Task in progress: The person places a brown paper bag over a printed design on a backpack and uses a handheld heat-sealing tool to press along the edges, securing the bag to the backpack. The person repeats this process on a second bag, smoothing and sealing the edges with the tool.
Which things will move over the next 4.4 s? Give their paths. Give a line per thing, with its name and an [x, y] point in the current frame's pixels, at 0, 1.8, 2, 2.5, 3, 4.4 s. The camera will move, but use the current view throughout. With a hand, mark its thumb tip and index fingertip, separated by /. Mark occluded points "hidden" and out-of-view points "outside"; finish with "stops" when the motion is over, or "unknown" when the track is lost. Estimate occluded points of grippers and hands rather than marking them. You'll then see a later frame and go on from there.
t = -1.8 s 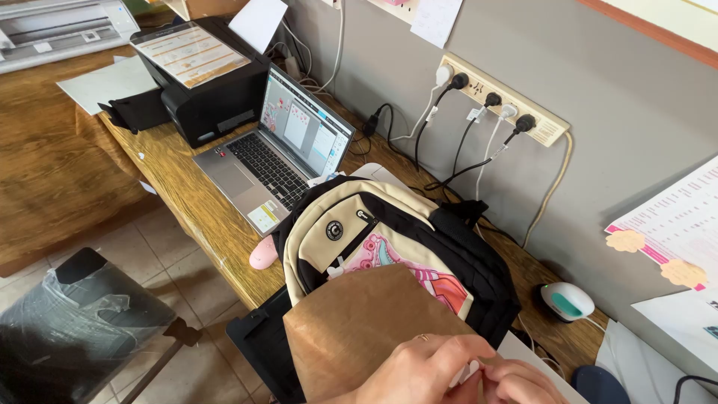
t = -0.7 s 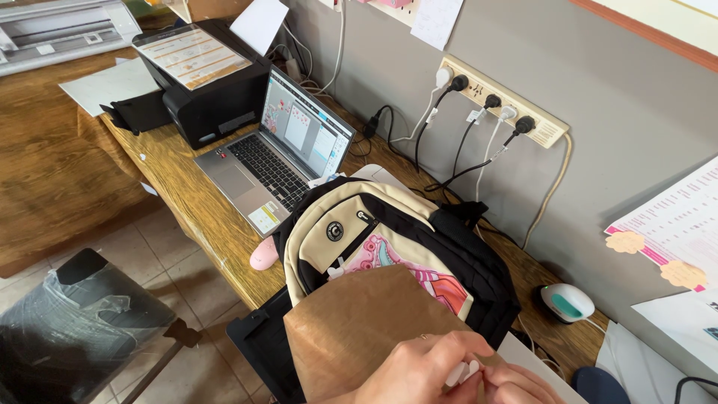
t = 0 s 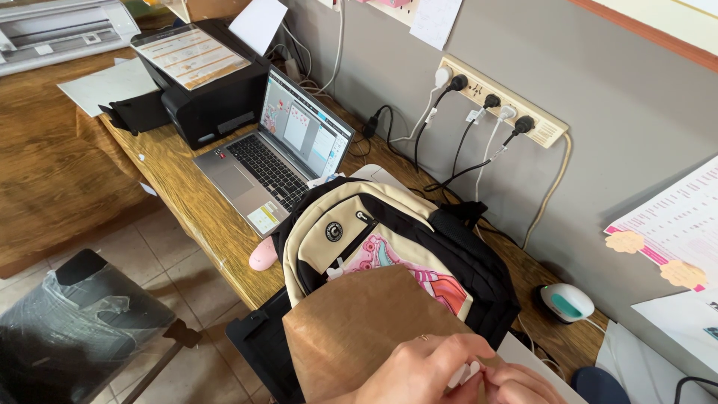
small pink hearts transfer film: [463, 374] [476, 355] [479, 361] [474, 362] stops
left hand: [480, 374]/[486, 348] [494, 369]/[481, 336] stops
right hand: [490, 379]/[493, 394] outside [500, 385]/outside [501, 378]/outside [495, 378]/[518, 393] [492, 383]/outside

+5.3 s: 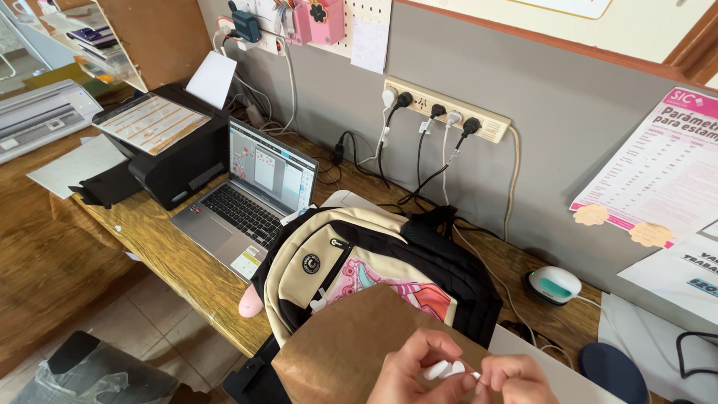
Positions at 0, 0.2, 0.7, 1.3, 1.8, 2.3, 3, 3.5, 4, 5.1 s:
left hand: [472, 377]/[457, 356] [471, 371]/[454, 353] [472, 371]/[456, 353] [472, 371]/[457, 353] [469, 366]/[453, 351] [466, 364]/[453, 351] [474, 381]/[454, 337] [465, 366]/[461, 355] [459, 356]/[457, 356] [461, 365]/[461, 373]
right hand: [489, 386]/outside [494, 389]/[492, 401] [482, 373]/[499, 386] [486, 370]/[507, 400] [484, 369]/[522, 399] [476, 370]/[516, 379] [481, 363]/[522, 372] [479, 368]/[499, 365] [483, 367]/[514, 381] [485, 391]/[500, 398]

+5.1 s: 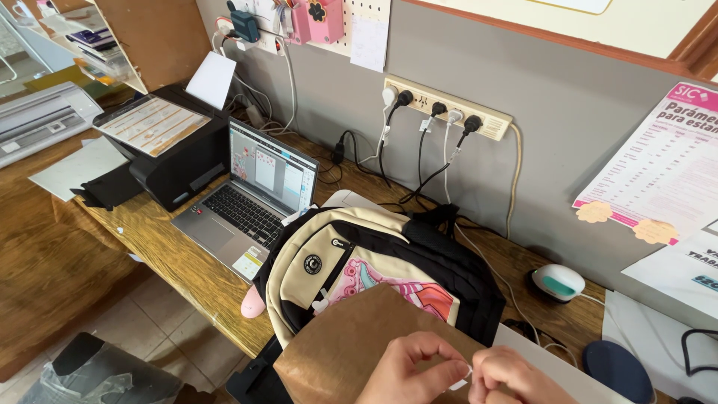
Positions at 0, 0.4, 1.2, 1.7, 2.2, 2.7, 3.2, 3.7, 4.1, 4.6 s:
small pink hearts transfer film: [463, 378] [464, 379] [463, 379] [434, 388] [418, 401] [423, 364] [389, 323] [387, 314] [391, 305] [390, 294]
left hand: [463, 365]/[464, 373] [465, 365]/[465, 369] [468, 362]/[464, 370] [437, 401]/[414, 330] outside/[398, 352] [409, 387]/[393, 319] [400, 329]/[384, 308] [392, 327]/[365, 294] [391, 318]/[376, 295] [372, 314]/[374, 305]

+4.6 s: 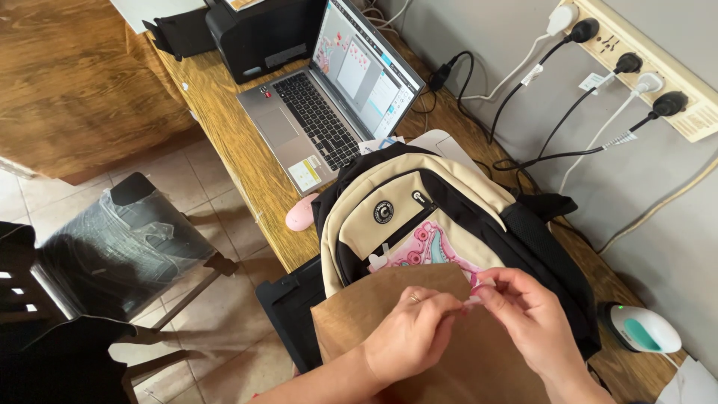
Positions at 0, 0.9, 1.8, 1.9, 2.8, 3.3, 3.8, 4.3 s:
small pink hearts transfer film: [477, 295] [448, 242] [447, 237] [448, 238] [452, 242] [452, 242] [449, 239] [446, 235]
left hand: [450, 314]/[459, 307] [434, 276]/[437, 252] [434, 277]/[437, 250] [435, 274]/[438, 248] [446, 270]/[442, 237] [444, 275]/[442, 235] stops
right hand: [483, 293]/[478, 281] [460, 242]/[458, 221] [456, 233]/[463, 219] [455, 234]/[463, 219] [472, 224]/[479, 213] [458, 234]/[470, 218] stops

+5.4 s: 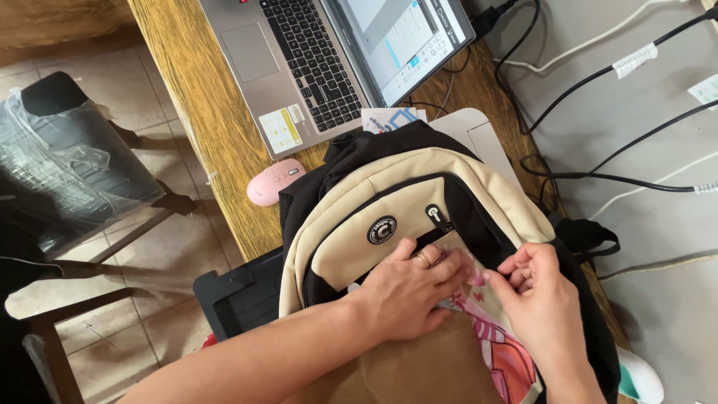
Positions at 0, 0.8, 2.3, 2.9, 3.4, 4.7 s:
right hand: [489, 279]/[515, 270] [484, 296]/[503, 275] [489, 304]/[481, 288] [488, 298]/[487, 286] [483, 300]/[480, 290] [491, 302]/[477, 280]

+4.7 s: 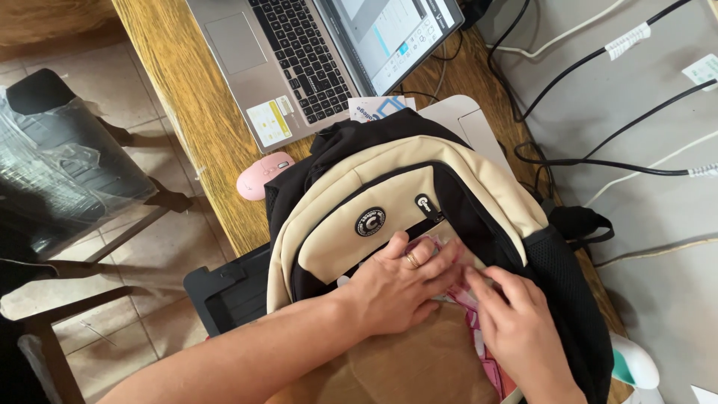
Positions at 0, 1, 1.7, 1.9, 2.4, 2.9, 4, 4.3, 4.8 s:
brown protective paper sheet: [402, 371] [402, 371] [409, 392] outside outside [408, 368] [429, 376] [440, 389] [462, 384]
small pink hearts transfer film: [461, 260] [455, 264] [474, 276] [474, 276] [474, 276] [474, 276] hidden hidden hidden
left hand: [440, 308]/[466, 267] [436, 309]/[450, 259] [435, 354]/[410, 307] [425, 374]/[415, 347] [415, 339]/[421, 283] [453, 280]/[460, 259] [445, 257]/[475, 223] [455, 337]/[474, 293] [452, 334]/[484, 299]
right hand: [484, 296]/[469, 273] [477, 282]/[460, 250] outside/[490, 365] outside/[495, 402] [504, 399]/[507, 381] [500, 371]/[501, 352] [521, 335]/[523, 327] [513, 332]/[522, 325] [612, 373]/[645, 347]

